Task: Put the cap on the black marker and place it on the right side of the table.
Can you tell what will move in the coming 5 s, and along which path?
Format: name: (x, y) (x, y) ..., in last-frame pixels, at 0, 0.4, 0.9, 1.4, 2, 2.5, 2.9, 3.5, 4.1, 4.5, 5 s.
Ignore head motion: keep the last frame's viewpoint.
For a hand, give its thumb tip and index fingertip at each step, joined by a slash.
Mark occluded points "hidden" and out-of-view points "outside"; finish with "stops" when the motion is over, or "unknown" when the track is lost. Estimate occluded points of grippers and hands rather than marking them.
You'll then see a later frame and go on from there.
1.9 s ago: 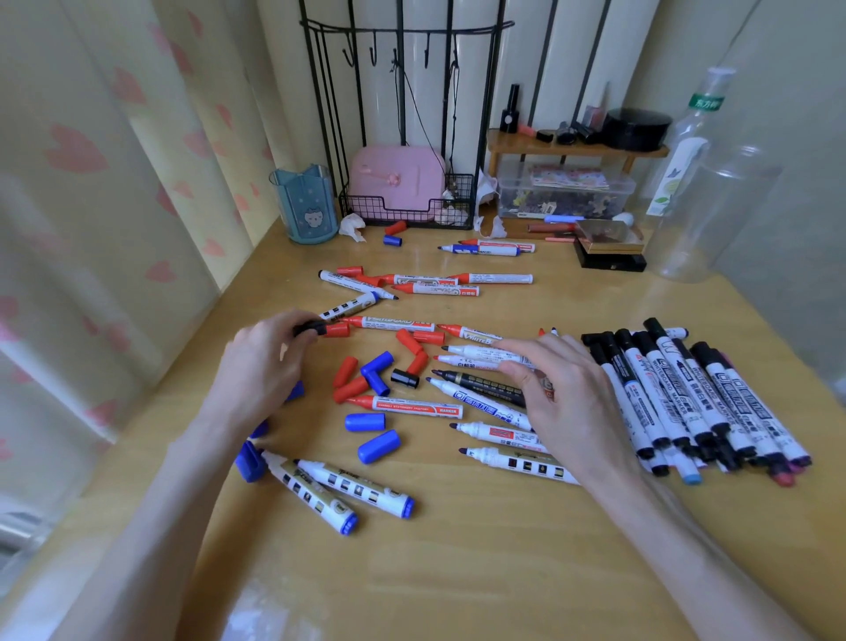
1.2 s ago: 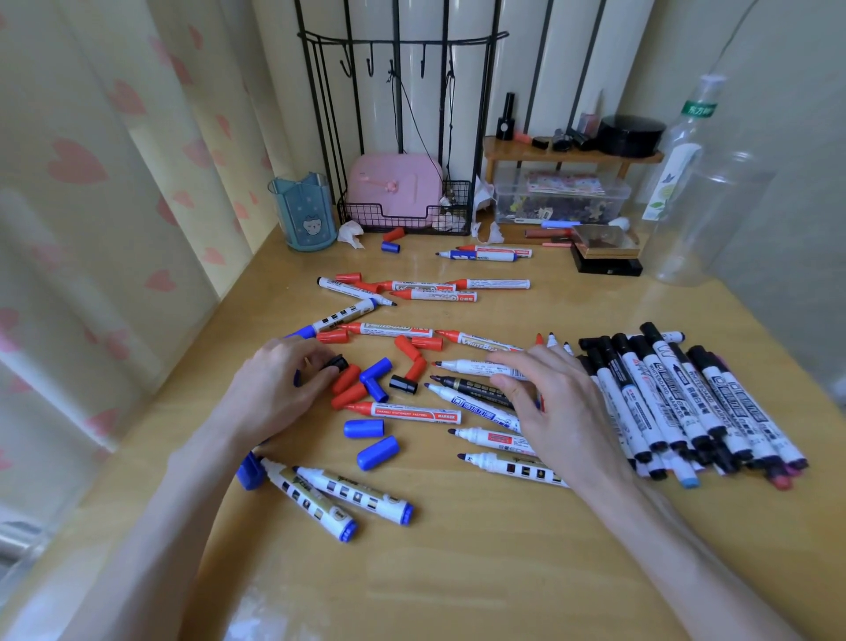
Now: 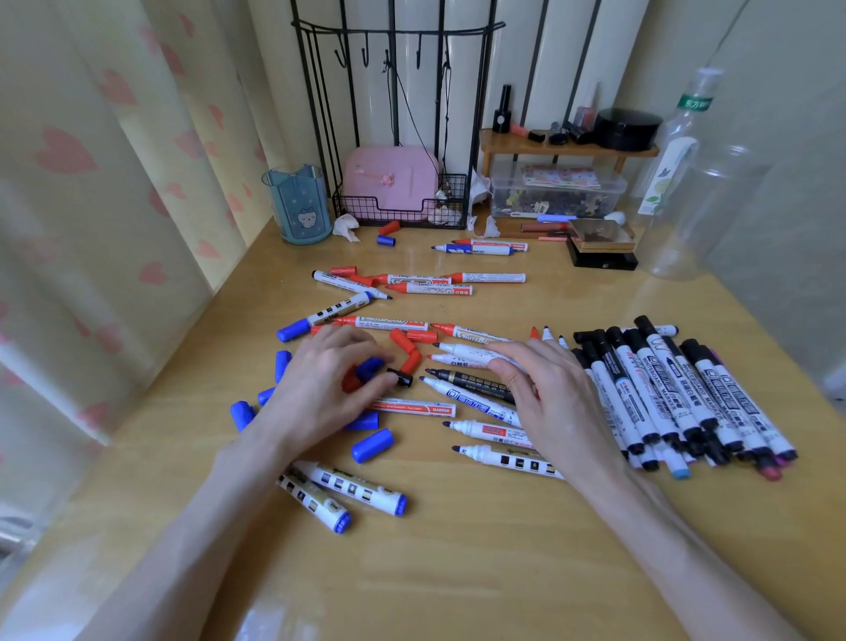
glossy black marker cap: (399, 378) (403, 379) (413, 360) (423, 370) (423, 362) (420, 366) (407, 368) (416, 372) (416, 366) (412, 375) (412, 372)
white marker with black end: (478, 354) (481, 349) (478, 362) (477, 370) (470, 365) (466, 369) (460, 370) (463, 373) (466, 366) (463, 376) (456, 374)
left hand: (392, 374)/(391, 362) (400, 379)/(395, 367) (408, 362)/(408, 356) (424, 373)/(432, 360) (415, 359)/(424, 355) (415, 362)/(424, 355) (413, 368)/(418, 358) (420, 371)/(423, 365) (418, 373)/(425, 357) (426, 386)/(433, 364) (419, 378)/(418, 381)
right hand: (500, 361)/(492, 349) (507, 356)/(498, 346) (500, 365)/(484, 349) (489, 371)/(475, 355) (487, 369)/(474, 351) (483, 375)/(469, 352) (468, 372)/(454, 352) (489, 378)/(470, 357) (477, 374)/(467, 352) (475, 381)/(460, 356) (501, 379)/(467, 356)

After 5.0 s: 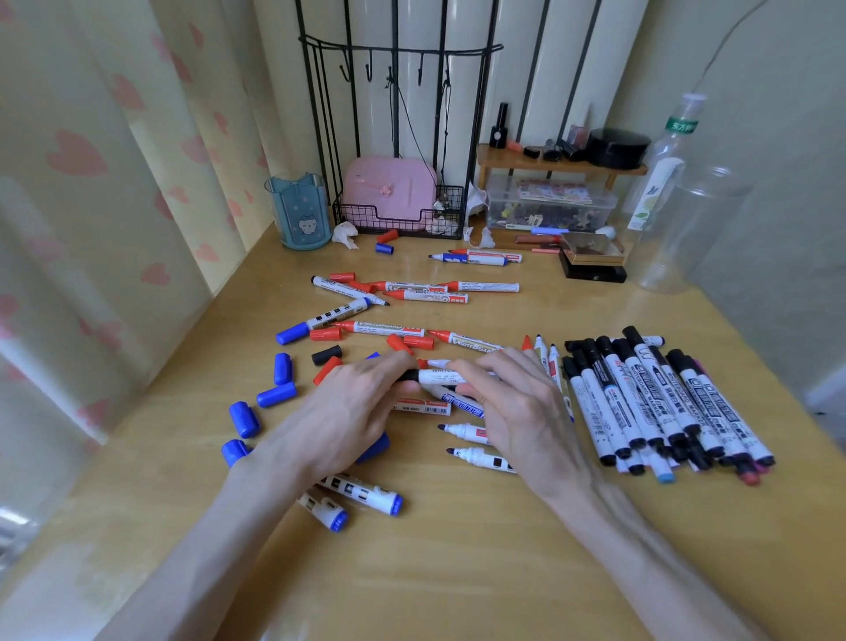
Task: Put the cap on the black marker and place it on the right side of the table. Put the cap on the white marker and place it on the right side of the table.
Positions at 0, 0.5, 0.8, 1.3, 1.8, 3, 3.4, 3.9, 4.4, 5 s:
glossy black marker cap: (408, 375) (367, 358) (343, 350) (350, 358) (343, 351) (311, 307) (329, 316) (414, 372) (433, 393) (429, 394)
white marker with black end: (451, 378) (481, 355) (458, 397) (428, 471) (422, 480) stops
white marker with black lettering: (350, 291) (350, 291) (350, 291) (350, 291) (350, 291) (353, 282) (439, 267) (494, 381) (498, 408) (478, 402)
left hand: (415, 380)/(414, 384) (376, 365)/(372, 385) (354, 359)/(358, 356) (363, 363)/(366, 358) (356, 354)/(359, 349) (321, 308)/(316, 305) (332, 319)/(340, 315) (415, 384)/(419, 363) (436, 401)/(436, 384) (432, 402)/(437, 386)
right hand: (495, 384)/(462, 360) (493, 368)/(485, 347) (452, 409)/(445, 384) (414, 446)/(410, 420) (470, 323)/(456, 318) (370, 288)/(375, 282) (452, 235)/(456, 244) (490, 386)/(471, 357) (484, 415)/(475, 387) (487, 414)/(475, 385)

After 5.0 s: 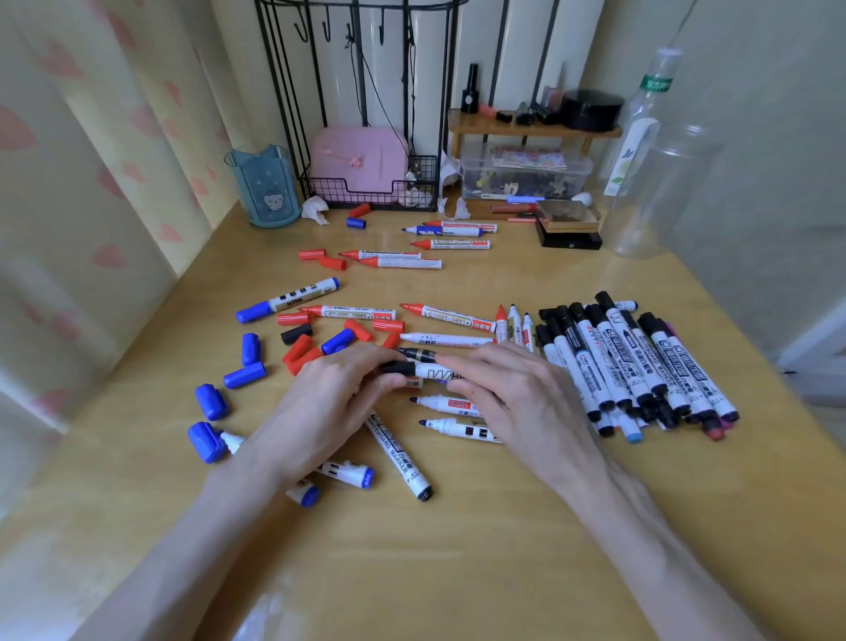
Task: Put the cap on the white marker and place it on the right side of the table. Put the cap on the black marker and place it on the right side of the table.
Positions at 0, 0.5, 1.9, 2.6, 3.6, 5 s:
white marker with black lettering: (447, 373) (442, 373) (714, 396) (684, 370) stops
left hand: (400, 375)/(407, 359) (405, 370)/(411, 359) (458, 343)/(475, 334) (374, 340)/(394, 338) (281, 347)/(298, 332) (281, 341)/(282, 323)
right hand: (457, 384)/(444, 356) (463, 378)/(442, 356) (614, 330)/(619, 339) (553, 325)/(545, 337) (541, 349)/(500, 321) (494, 360)/(475, 348)

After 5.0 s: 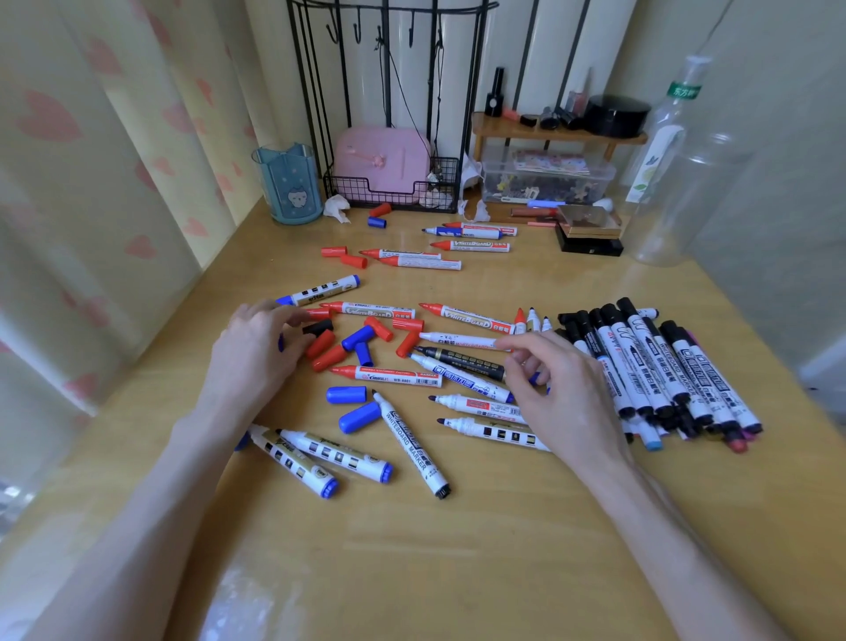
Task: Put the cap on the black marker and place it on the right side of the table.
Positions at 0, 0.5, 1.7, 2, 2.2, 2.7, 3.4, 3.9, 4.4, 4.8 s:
wide black marker cap: (317, 328) (387, 373) (394, 406) stops
slim white marker with black cap: hidden hidden hidden hidden hidden hidden hidden hidden (684, 391) (719, 428)
left hand: (303, 335)/(305, 318) (382, 384)/(395, 365) (585, 374)/(610, 359) (590, 377)/(617, 361) (598, 382)/(625, 365) (607, 382)/(631, 366) (661, 417)/(681, 380) (683, 431)/(698, 424) (690, 455)/(716, 459) (695, 473)/(704, 470)
right hand: (514, 361)/(496, 349) (520, 358)/(504, 346) (708, 340)/(683, 336) (729, 369)/(722, 354) (704, 367)/(708, 349) (700, 366)/(703, 333) (692, 359)/(688, 336) (710, 354)/(688, 340) (710, 358)/(689, 344) (703, 365)/(688, 345)

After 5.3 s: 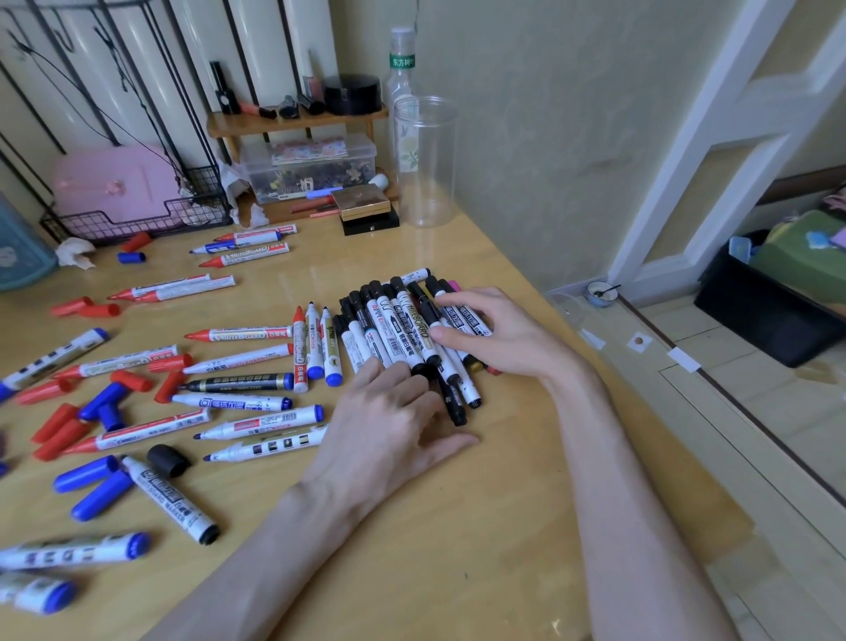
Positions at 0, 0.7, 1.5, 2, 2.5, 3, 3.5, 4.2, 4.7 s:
all-black marker: (446, 390) (444, 394) (445, 439) (451, 458) (457, 476) (490, 382) (391, 332) (430, 286) (439, 311)
left hand: (476, 429)/(427, 416) (456, 413)/(424, 420) (478, 512)/(443, 518) unknown
right hand: (433, 329)/(435, 298) (439, 378)/(430, 299) (435, 353)/(430, 300) (434, 336)/(433, 294) (437, 331)/(436, 293) (439, 324)/(439, 292) (459, 274)/(435, 288) (450, 301)/(453, 303) (442, 310)/(450, 308)

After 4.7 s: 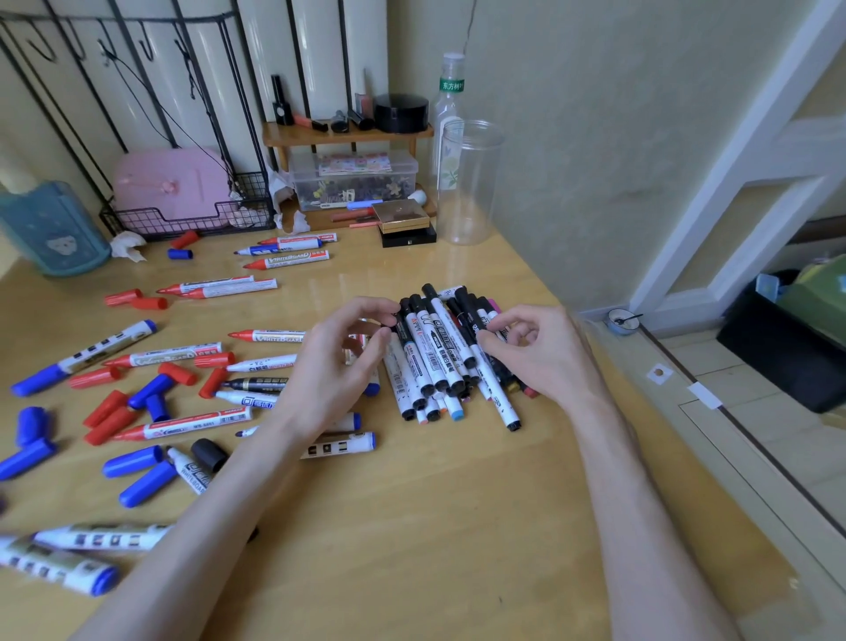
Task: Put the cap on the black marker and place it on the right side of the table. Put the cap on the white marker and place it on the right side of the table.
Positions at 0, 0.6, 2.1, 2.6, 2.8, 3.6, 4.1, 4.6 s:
left hand: (382, 332)/(396, 314) (354, 331)/(368, 312) (306, 342)/(318, 320) (131, 365)/(143, 340) (88, 386)/(106, 363) (149, 432)/(161, 419) (125, 427)/(133, 419) (140, 460)/(124, 457)
right hand: (483, 330)/(490, 329) (478, 326)/(489, 302) (416, 335)/(425, 301) (300, 374)/(299, 340) (267, 396)/(257, 366) (332, 381)/(306, 388) (288, 439)/(278, 435) (280, 461)/(289, 445)

